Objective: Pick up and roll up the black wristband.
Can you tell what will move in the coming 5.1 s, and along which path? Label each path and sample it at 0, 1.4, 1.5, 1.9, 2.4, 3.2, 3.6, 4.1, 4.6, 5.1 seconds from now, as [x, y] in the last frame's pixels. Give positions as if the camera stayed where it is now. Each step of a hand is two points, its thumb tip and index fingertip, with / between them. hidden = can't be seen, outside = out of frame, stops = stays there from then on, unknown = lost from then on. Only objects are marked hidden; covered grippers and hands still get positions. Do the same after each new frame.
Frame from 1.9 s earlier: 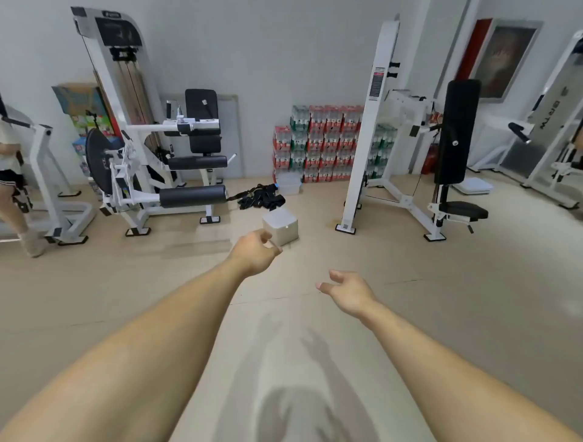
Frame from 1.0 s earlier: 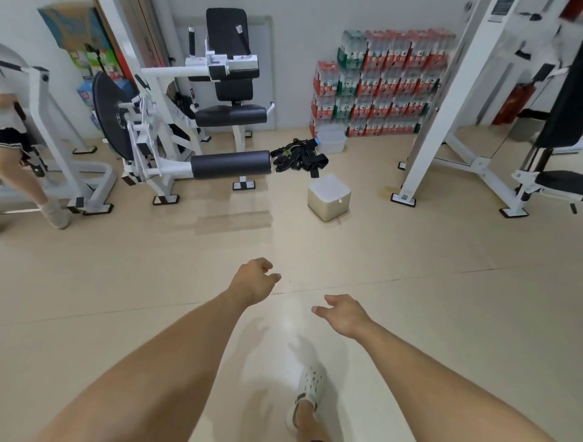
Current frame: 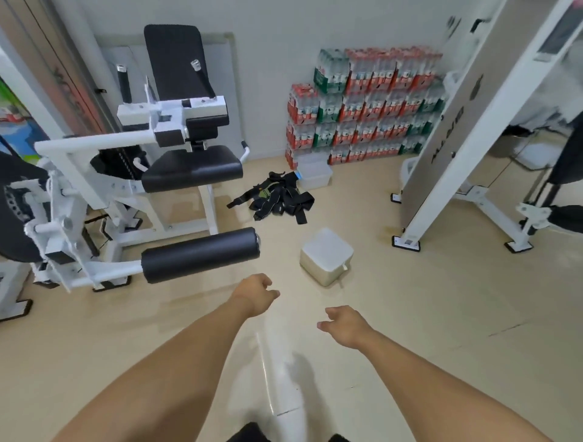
black wristband with yellow XUEYING logo: hidden [298, 213] [298, 213] [298, 213] [298, 213] [298, 213] [298, 213] [298, 213] [296, 201] [296, 204]
left hand: [277, 292]/[269, 285] [308, 143]/[302, 146] [299, 138]/[294, 141] [288, 131]/[284, 134] [318, 118]/[312, 122] [305, 120]/[300, 124] [289, 153]/[287, 154] [289, 181]/[287, 177] [293, 176]/[289, 173] [292, 178]/[288, 173]
right hand: [318, 322]/[329, 309] [329, 157]/[333, 158] [322, 148]/[326, 149] [311, 131]/[314, 133] [337, 121]/[337, 126] [321, 122]/[321, 126] [297, 156]/[296, 159] [294, 200]/[292, 201] [292, 193]/[291, 194] [294, 200]/[292, 199]

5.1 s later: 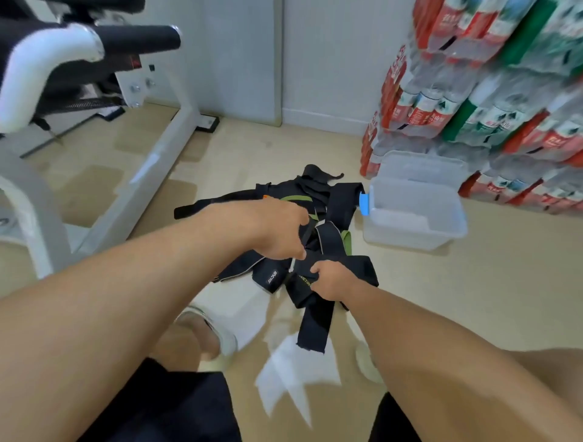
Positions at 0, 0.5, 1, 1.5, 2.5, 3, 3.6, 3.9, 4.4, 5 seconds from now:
black wristband with yellow XUEYING logo: [312, 305] [313, 307] [318, 286] [308, 312] [315, 199] [318, 199] [371, 176] [334, 171] [270, 203] [267, 201]
black wristband with yellow XUEYING logo: [355, 268] [355, 268] [355, 268] [355, 268] [355, 268] [355, 268] [355, 268] [355, 268] [355, 268] [336, 247]
left hand: [309, 247]/[308, 214] [312, 234]/[309, 224] [353, 237]/[358, 223] [300, 240]/[294, 226] [289, 202]/[280, 160] [304, 206]/[291, 204] [281, 202]/[272, 202] [308, 175]/[307, 191] [275, 171]/[269, 179] [262, 186]/[253, 193]
right hand: [315, 284]/[313, 272] [303, 274]/[300, 268] [340, 271]/[337, 268] [300, 300]/[302, 279] [313, 187]/[307, 176] [328, 186]/[312, 170] [374, 159]/[367, 154] [348, 168]/[336, 151] [324, 211]/[319, 198] [305, 253]/[298, 242]

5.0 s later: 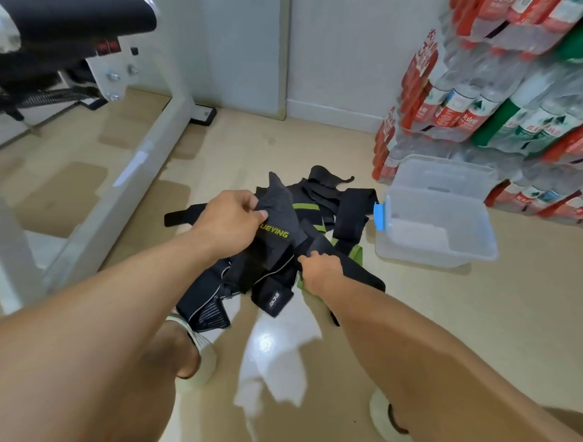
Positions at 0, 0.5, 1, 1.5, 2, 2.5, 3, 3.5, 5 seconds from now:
black wristband with yellow XUEYING logo: [271, 235] [267, 233] [279, 215] [269, 235] [295, 217] [273, 253] [296, 257] [270, 270] [244, 260]
black wristband with yellow XUEYING logo: [346, 266] [363, 253] hidden hidden hidden hidden [455, 351] [323, 373] [361, 323]
left hand: [263, 209]/[252, 220] [255, 185]/[251, 182] [251, 173]/[286, 172] [318, 206]/[294, 161] [325, 198]/[316, 201] [299, 158]/[305, 196] [304, 195]/[310, 207] [296, 218]/[297, 215] [270, 215]/[272, 210]
right hand: [312, 275]/[303, 260] [388, 195]/[366, 186] [447, 138]/[418, 133] [413, 153]/[392, 150] [392, 148]/[383, 155] [362, 186]/[364, 199] [364, 210]/[384, 190] [345, 270]/[344, 269] [366, 278]/[365, 270]

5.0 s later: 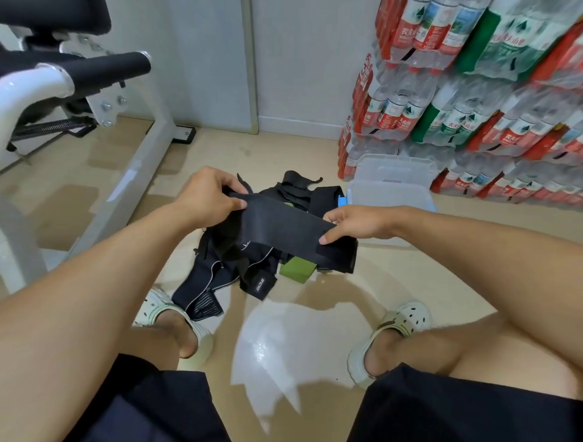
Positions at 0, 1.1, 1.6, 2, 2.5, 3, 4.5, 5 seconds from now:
black wristband with yellow XUEYING logo: [228, 235] [250, 200] [270, 242] [278, 224] [266, 221] [284, 210] [266, 193] [280, 181]
black wristband with yellow XUEYING logo: [291, 230] [354, 247] [318, 213] [322, 232] [305, 205] [333, 206] [304, 222] [311, 205]
left hand: [244, 200]/[246, 196] [240, 174]/[254, 168] [303, 212]/[297, 194] [303, 203]/[295, 197] [289, 181]/[280, 183] [288, 190]/[278, 170] [246, 151]/[260, 158] [286, 180]/[300, 191]
right hand: [322, 242]/[323, 239] [341, 243]/[331, 225] [314, 215]/[308, 188] [298, 201]/[302, 164] [310, 199]/[309, 164] [333, 165]/[353, 159] [297, 178]/[292, 180] [318, 149]/[309, 148]

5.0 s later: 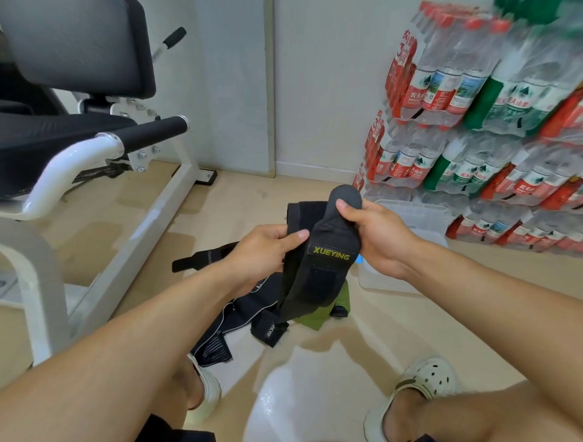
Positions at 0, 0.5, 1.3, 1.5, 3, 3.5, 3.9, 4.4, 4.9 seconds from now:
black wristband with yellow XUEYING logo: [299, 232] [290, 261] [282, 235] [287, 232] [297, 217] [303, 217] [306, 218] [300, 240] [312, 241]
black wristband with yellow XUEYING logo: [328, 255] [326, 272] [321, 276] [318, 276] [303, 282] [316, 276] [307, 278] [311, 301] [280, 310]
left hand: [305, 232]/[318, 242] [300, 226]/[309, 240] [269, 215]/[280, 215] [285, 226]/[281, 212] [290, 217]/[266, 176] [314, 226]/[273, 179] [304, 232]/[265, 183] [297, 220]/[255, 210] [306, 226]/[269, 188]
right hand: [335, 203]/[326, 201] [328, 218]/[324, 216] [313, 233]/[306, 221] [313, 226]/[305, 228] [311, 228]/[312, 229] [312, 229]/[321, 226] [313, 229]/[317, 228] [309, 266]/[308, 259] [328, 219]/[317, 224]

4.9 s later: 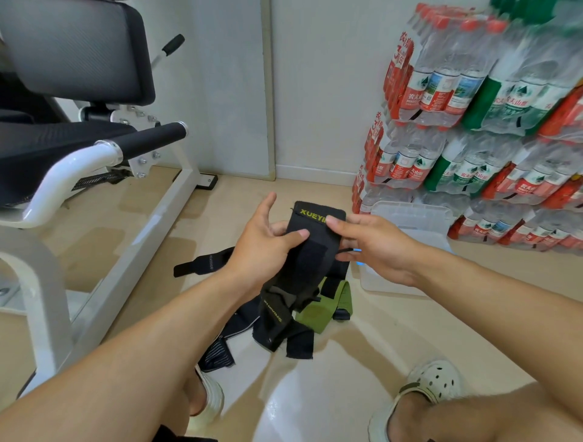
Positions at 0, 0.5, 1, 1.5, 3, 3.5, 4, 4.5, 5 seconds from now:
black wristband with yellow XUEYING logo: [312, 244] [308, 249] [308, 251] [312, 246] [317, 253] [317, 257] [312, 256] [316, 250] [316, 249]
black wristband with yellow XUEYING logo: [281, 314] [295, 333] [293, 338] [297, 347] [295, 358] [293, 358] [295, 354] stops
left hand: [305, 230]/[267, 192] [296, 239]/[284, 194] [300, 230]/[289, 192] [310, 223]/[300, 197] [310, 225]/[299, 207] [311, 220]/[300, 206] [309, 244]/[298, 200] [311, 215]/[309, 222] [308, 231]/[298, 209]
right hand: [326, 222]/[316, 228] [324, 216]/[319, 212] [323, 250]/[314, 241] [317, 228]/[336, 191] [317, 230]/[320, 202] [317, 234]/[321, 218] [323, 238]/[314, 220] [317, 231]/[325, 212] [319, 240]/[321, 215]

